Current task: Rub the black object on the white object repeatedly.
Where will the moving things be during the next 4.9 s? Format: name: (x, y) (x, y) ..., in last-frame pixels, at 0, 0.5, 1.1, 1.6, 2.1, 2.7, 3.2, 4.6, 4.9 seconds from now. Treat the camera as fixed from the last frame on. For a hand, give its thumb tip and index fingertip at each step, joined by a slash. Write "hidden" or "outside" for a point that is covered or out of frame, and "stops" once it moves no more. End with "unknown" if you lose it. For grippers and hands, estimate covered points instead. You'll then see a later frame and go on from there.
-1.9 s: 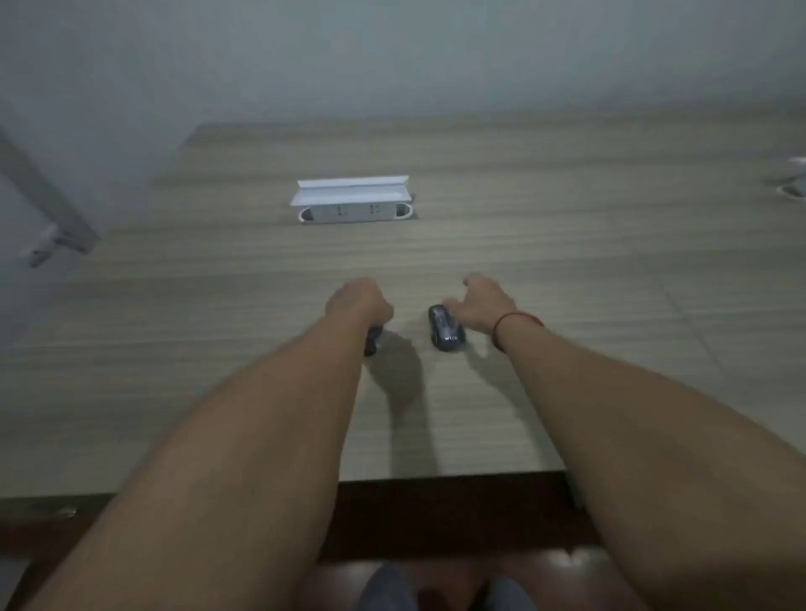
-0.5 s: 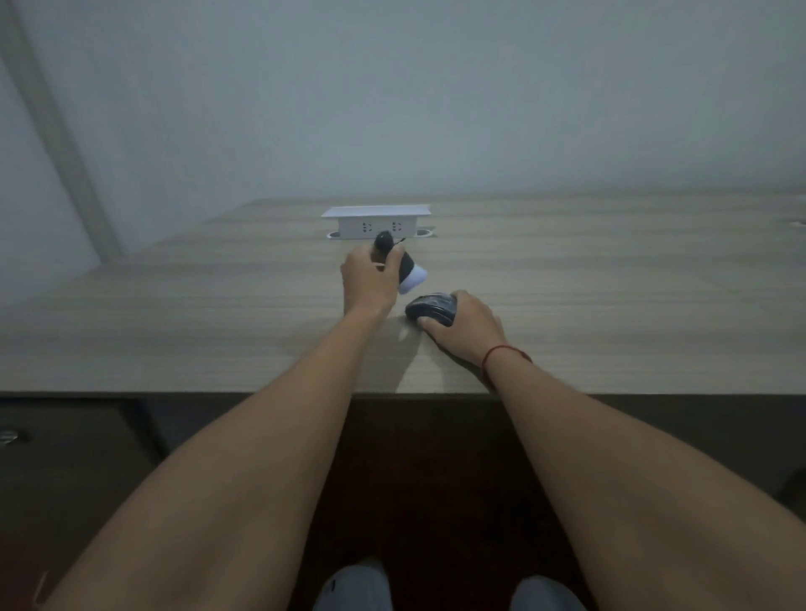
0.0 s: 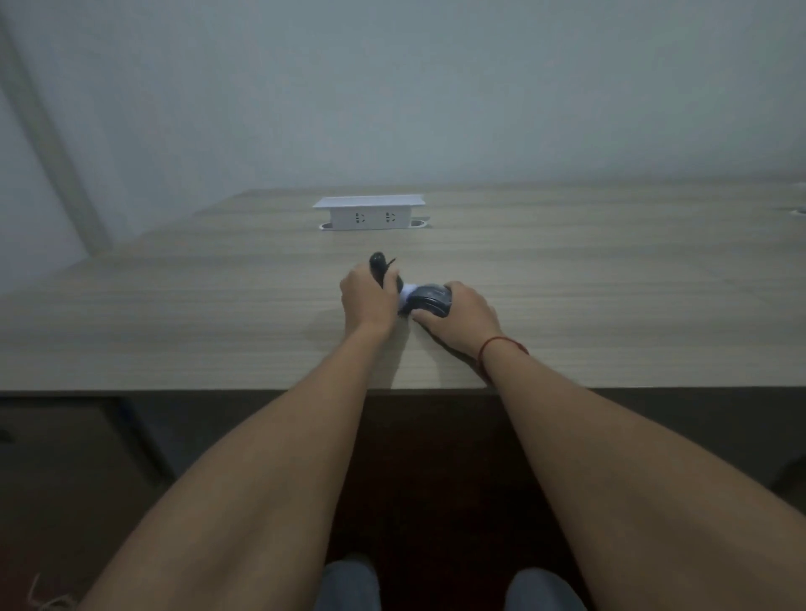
black brush with white bristles: (392, 280) (408, 263) (404, 273) (404, 274) (391, 277) (396, 278) (399, 264) (398, 281) (400, 282)
left hand: (395, 265)/(388, 277) (407, 253)/(400, 260) (403, 263)/(396, 270) (399, 261)/(392, 271) (386, 262)/(377, 267) (390, 264)/(379, 271) (400, 248)/(391, 256) (398, 269)/(391, 281) (401, 269)/(393, 278)
right hand: (412, 314)/(435, 301) (415, 312)/(437, 304) (415, 310)/(439, 301) (423, 304)/(444, 299) (422, 319)/(429, 293) (420, 314)/(446, 281) (421, 316)/(447, 278) (417, 308)/(446, 293) (421, 310)/(446, 290)

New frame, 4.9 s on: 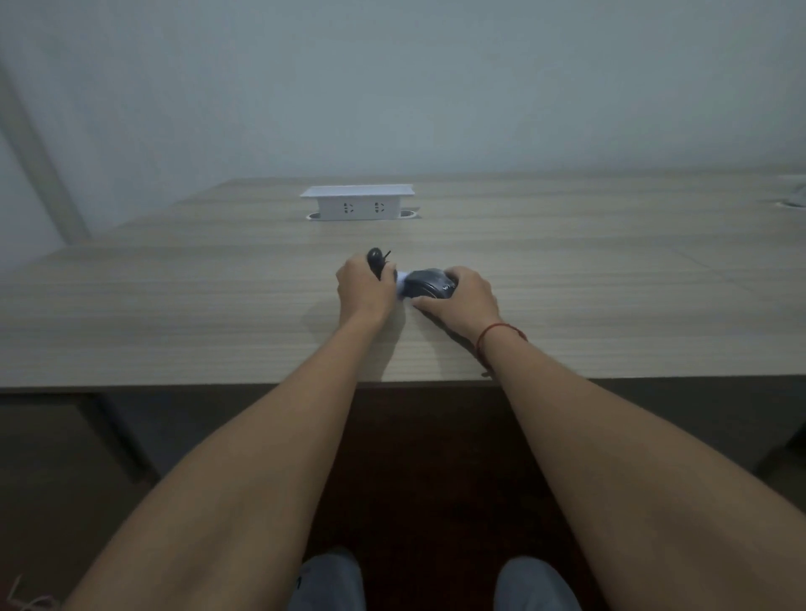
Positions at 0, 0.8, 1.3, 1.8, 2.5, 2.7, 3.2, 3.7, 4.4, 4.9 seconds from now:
black brush with white bristles: (389, 272) (390, 278) (392, 275) (395, 268) (395, 273) (394, 262) (395, 265) (393, 245) (405, 251) (398, 261)
left hand: (390, 259)/(381, 268) (388, 262)/(380, 272) (392, 257)/(385, 267) (394, 254)/(381, 262) (395, 255)/(379, 261) (391, 249)/(380, 258) (394, 241)/(384, 264) (394, 225)/(386, 240) (406, 240)/(396, 254) (397, 247)/(390, 262)
right hand: (411, 301)/(436, 280) (467, 283)/(470, 276) (418, 278)/(438, 279) (402, 289)/(432, 278) (417, 303)/(436, 271) (419, 306)/(433, 273) (412, 307)/(435, 275) (417, 301)/(442, 273) stops

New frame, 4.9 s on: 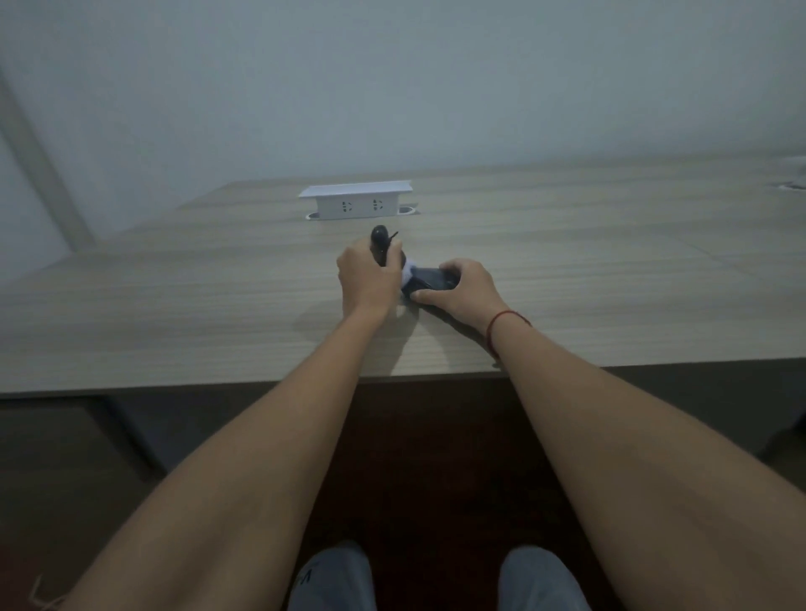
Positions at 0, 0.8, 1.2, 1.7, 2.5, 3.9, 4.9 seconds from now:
black brush with white bristles: (394, 257) (402, 284) (398, 278) (399, 278) (399, 287) (393, 270) (385, 272)
left hand: (393, 243)/(387, 258) (405, 267)/(401, 279) (398, 261)/(392, 269) (401, 261)/(392, 269) (400, 264)/(394, 276) (392, 253)/(379, 268) (388, 259)/(373, 273)
right hand: (412, 295)/(436, 271) (425, 261)/(441, 268) (425, 263)/(441, 270) (420, 265)/(439, 274) (428, 265)/(443, 274) (405, 303)/(425, 278) (434, 301)/(429, 262)

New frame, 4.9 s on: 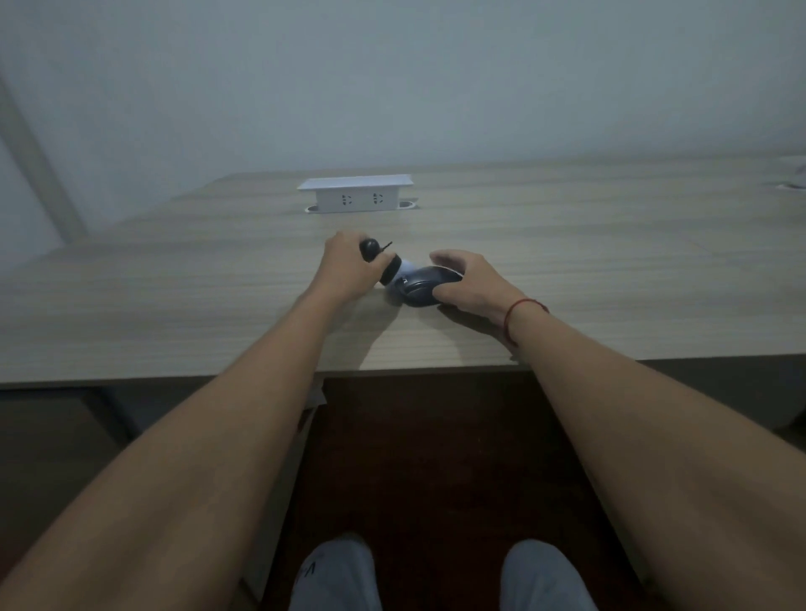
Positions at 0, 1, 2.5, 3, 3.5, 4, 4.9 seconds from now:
black computer mouse: (427, 286) (442, 275) (428, 280) (423, 279) (426, 280) (426, 280) (414, 279)
black brush with white bristles: (388, 265) (413, 255) (398, 273) (391, 271) (396, 271) (394, 272) (379, 250)
left hand: (391, 251)/(375, 265) (420, 245)/(401, 247) (399, 267)/(387, 277) (394, 262)/(373, 266) (399, 256)/(382, 257) (393, 260)/(385, 268) (382, 228)/(369, 248)
right hand: (437, 294)/(431, 255) (417, 283)/(440, 284) (437, 259)/(438, 278) (435, 257)/(437, 277) (439, 259)/(437, 280) (434, 259)/(436, 278) (399, 292)/(421, 266)

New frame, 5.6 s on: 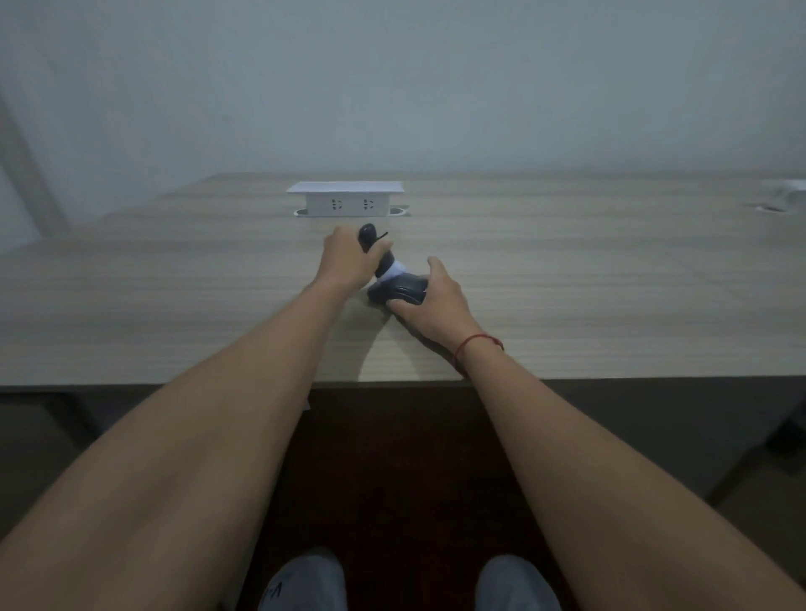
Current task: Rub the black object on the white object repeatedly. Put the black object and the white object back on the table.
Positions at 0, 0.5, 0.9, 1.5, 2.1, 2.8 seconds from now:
black computer mouse: (401, 291) (415, 281) (417, 282) (418, 283) (421, 274) (442, 272)
black brush with white bristles: (382, 256) (381, 260) (384, 274) (356, 291) (365, 275) (370, 269)
left hand: (389, 239)/(373, 255) (386, 241)/(375, 256) (390, 258)/(373, 279) (357, 275)/(326, 298) (371, 278)/(360, 280) (392, 287)/(358, 277)
right hand: (385, 303)/(416, 269) (400, 289)/(427, 274) (404, 286)/(414, 280) (477, 268)/(459, 277) (408, 279)/(418, 271) (419, 295)/(455, 288)

